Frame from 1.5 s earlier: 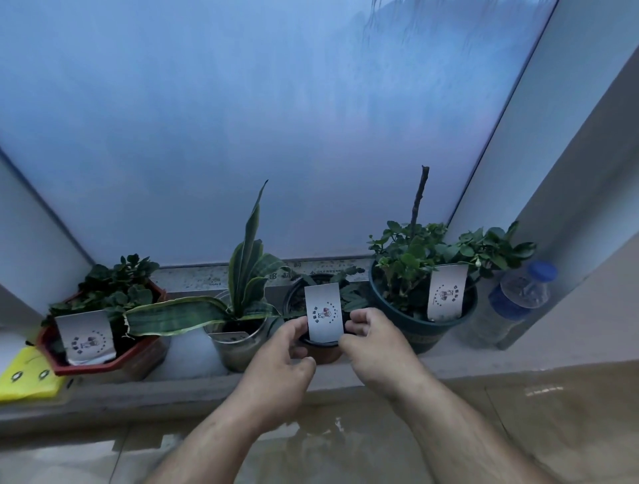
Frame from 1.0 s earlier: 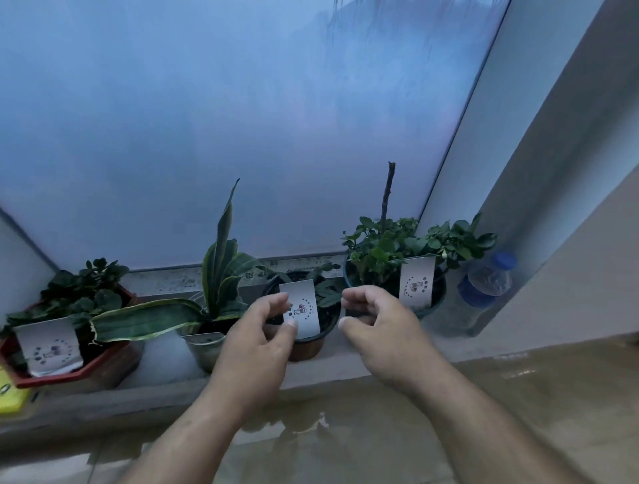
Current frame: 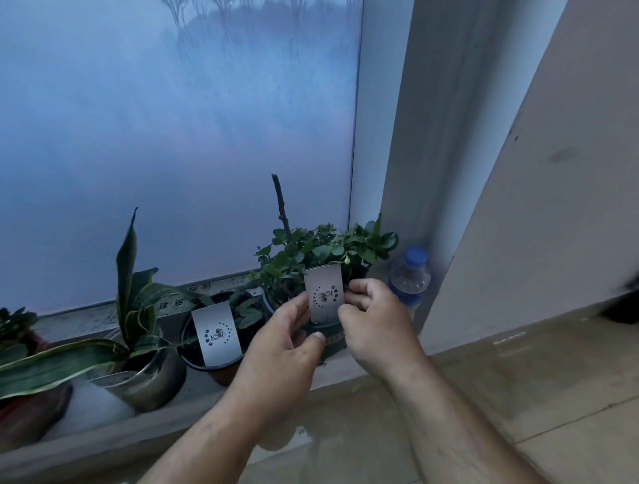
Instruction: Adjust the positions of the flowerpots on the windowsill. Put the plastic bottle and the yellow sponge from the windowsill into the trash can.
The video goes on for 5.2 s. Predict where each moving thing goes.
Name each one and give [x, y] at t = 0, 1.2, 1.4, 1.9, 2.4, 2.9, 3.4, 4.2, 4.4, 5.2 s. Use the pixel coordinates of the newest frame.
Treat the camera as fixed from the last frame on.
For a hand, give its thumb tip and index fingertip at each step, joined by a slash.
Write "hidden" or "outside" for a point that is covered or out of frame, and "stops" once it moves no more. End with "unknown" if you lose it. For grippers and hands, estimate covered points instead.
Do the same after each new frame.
clear plastic bottle with blue cap: [407, 282] [394, 292] [401, 304] [248, 382] outside outside outside stops
left hand: [316, 333]/[312, 287] [238, 368]/[242, 317] [211, 371]/[213, 322] [37, 379]/[38, 331] unknown
right hand: [343, 304]/[346, 278] [397, 273]/[398, 243] [396, 285]/[400, 269] [183, 359]/[190, 334] unknown

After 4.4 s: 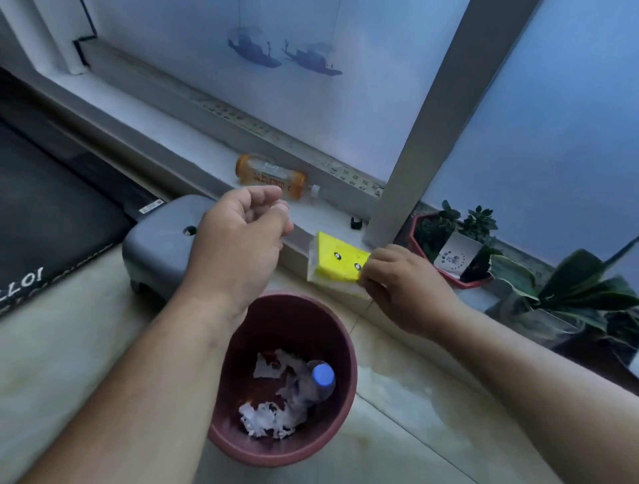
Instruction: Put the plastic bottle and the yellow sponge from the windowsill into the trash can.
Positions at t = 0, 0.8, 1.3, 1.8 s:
yellow smiley-face sponge: [339, 261] [265, 383] stops
dark red trash can: [282, 379] [274, 377] [273, 369] [323, 316]
left hand: [283, 202]/[286, 191] [238, 310]/[235, 297] [226, 327]/[220, 331] [288, 303]/[300, 302]
right hand: [366, 278]/[372, 289] [378, 380]/[373, 381] [362, 392]/[354, 389] [398, 332]/[387, 327]

